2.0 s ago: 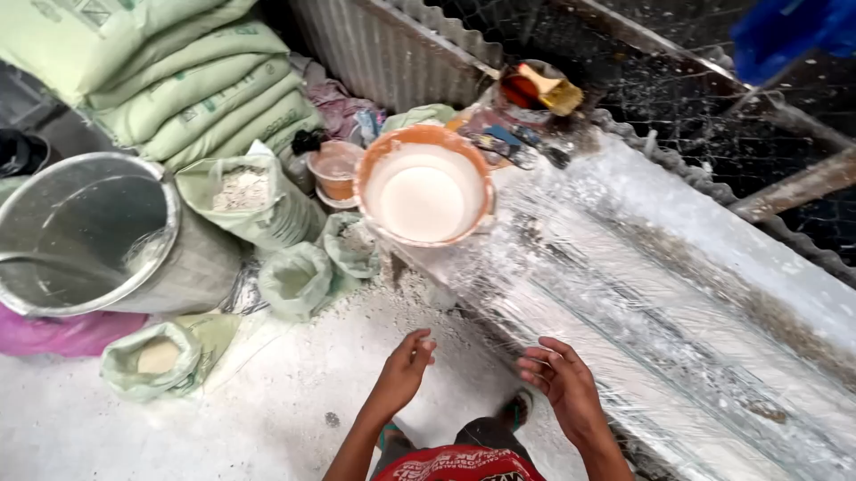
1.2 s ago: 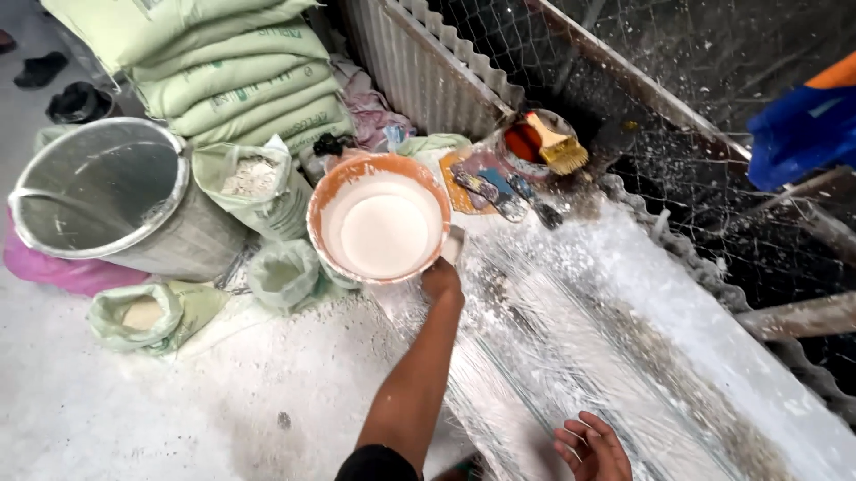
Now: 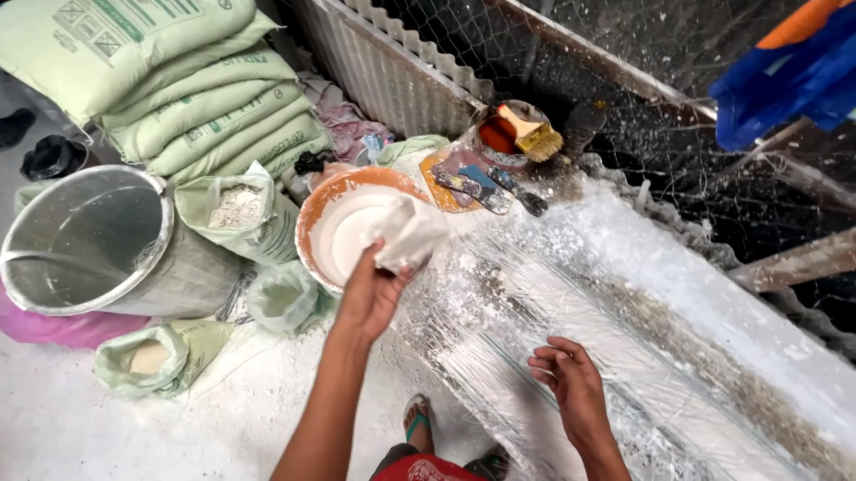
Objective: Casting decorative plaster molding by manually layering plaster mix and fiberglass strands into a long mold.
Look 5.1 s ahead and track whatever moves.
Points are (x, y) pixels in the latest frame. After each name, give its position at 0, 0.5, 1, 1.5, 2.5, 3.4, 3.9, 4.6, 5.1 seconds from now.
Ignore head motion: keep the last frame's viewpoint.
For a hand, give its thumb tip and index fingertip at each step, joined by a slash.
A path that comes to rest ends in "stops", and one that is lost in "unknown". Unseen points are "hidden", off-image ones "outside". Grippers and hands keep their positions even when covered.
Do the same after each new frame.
small plaster-coated scoop: (408, 234) (461, 253) (380, 232) (369, 227) (401, 209) (547, 268) (573, 289) outside outside
left hand: (381, 241)/(391, 240) (424, 255)/(433, 249) (364, 236)/(347, 227) (377, 242)/(374, 216) (370, 214)/(370, 203) (520, 267)/(514, 251) (546, 291)/(549, 264) outside/(807, 461) outside
right hand: (562, 355)/(549, 340) (464, 323)/(453, 327) (502, 348)/(505, 329) (503, 358)/(498, 341) (589, 382)/(583, 365) outside outside outside outside

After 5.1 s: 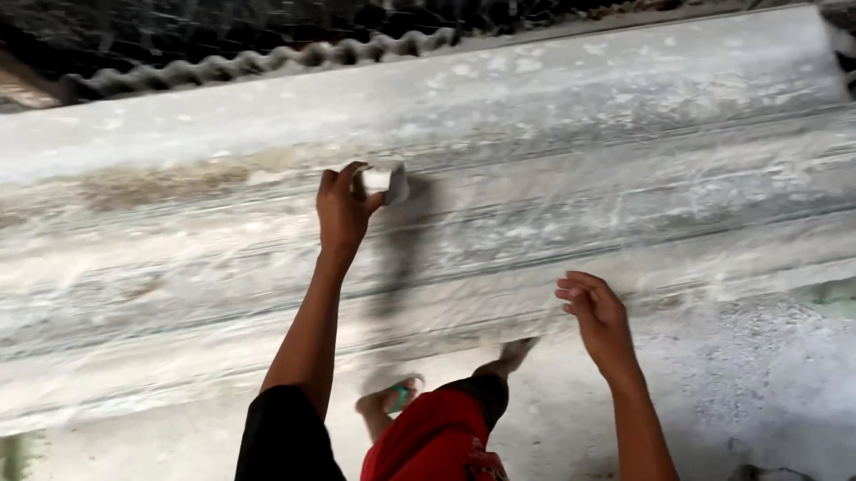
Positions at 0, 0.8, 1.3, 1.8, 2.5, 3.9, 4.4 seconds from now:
small plaster-coated scoop: (383, 183) (750, 118) outside outside (773, 238) outside outside
left hand: (390, 198)/(367, 166) (748, 145)/(755, 104) outside outside (796, 261)/(740, 258) outside outside
right hand: (574, 292)/(569, 274) outside outside outside (852, 196)/(822, 198) (86, 412)/(86, 414) outside

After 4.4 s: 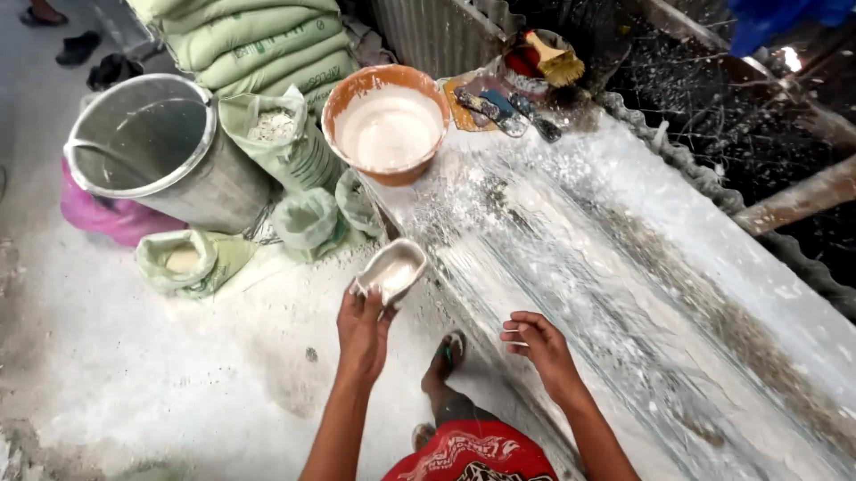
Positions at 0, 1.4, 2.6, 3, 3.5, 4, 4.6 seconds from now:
small plaster-coated scoop: (392, 271) (417, 127) (456, 237) (482, 264) (640, 437) outside outside
left hand: (378, 292)/(369, 272) (393, 119)/(403, 114) (447, 232)/(450, 214) (471, 266)/(482, 241) (625, 441)/(642, 408) outside outside
right hand: (523, 326)/(511, 317) (519, 333)/(522, 322) (511, 439)/(521, 427) outside outside outside outside

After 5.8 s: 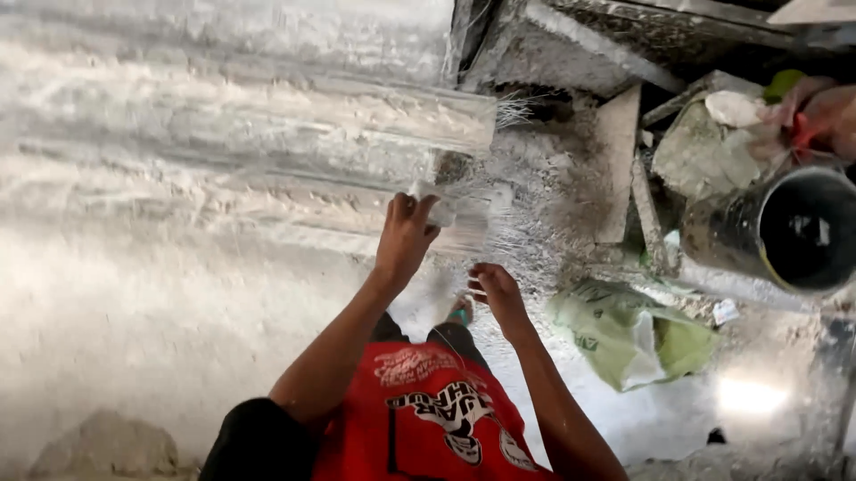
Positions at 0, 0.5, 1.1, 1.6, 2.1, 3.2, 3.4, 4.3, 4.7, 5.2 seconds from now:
small plaster-coated scoop: (431, 206) (410, 200) (162, 173) outside outside outside outside stops
left hand: (437, 233)/(436, 198) (428, 224)/(419, 194) (178, 181)/(148, 157) outside outside outside outside outside outside outside
right hand: (481, 273)/(475, 266) (487, 255)/(479, 251) (349, 217)/(344, 216) (108, 200)/(117, 202) outside outside outside outside outside (9, 61)/outside

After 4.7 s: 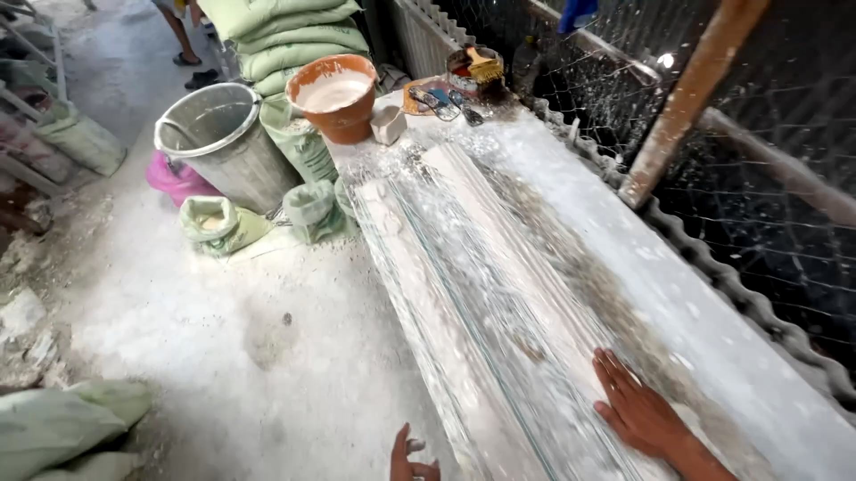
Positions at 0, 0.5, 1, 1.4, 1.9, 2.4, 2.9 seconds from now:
left hand: (437, 466)/(402, 428) outside outside unknown
right hand: (597, 403)/(597, 358) outside outside unknown

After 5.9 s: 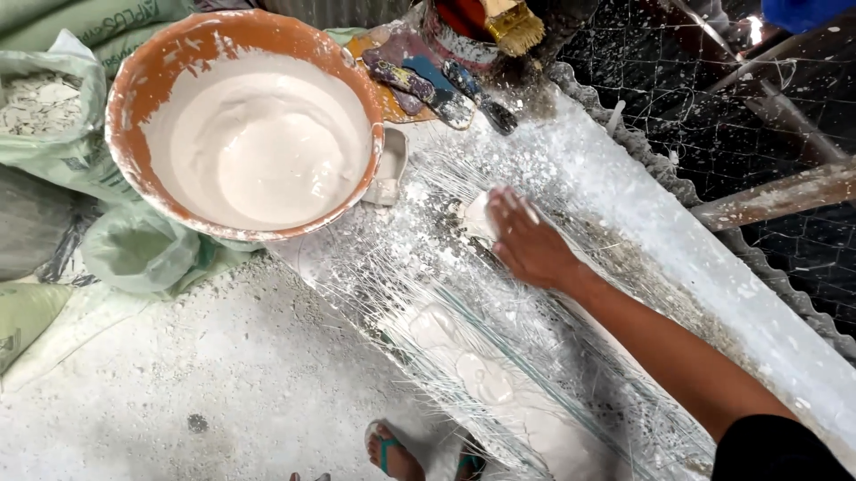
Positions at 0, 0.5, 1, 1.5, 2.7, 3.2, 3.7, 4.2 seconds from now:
left hand: (396, 454)/(389, 449) (392, 433)/(390, 439) outside/(294, 474) outside outside outside outside outside
right hand: (494, 239)/(490, 199) (558, 289)/(548, 250) (429, 379)/(417, 324) (404, 329)/(397, 278) outside outside outside outside

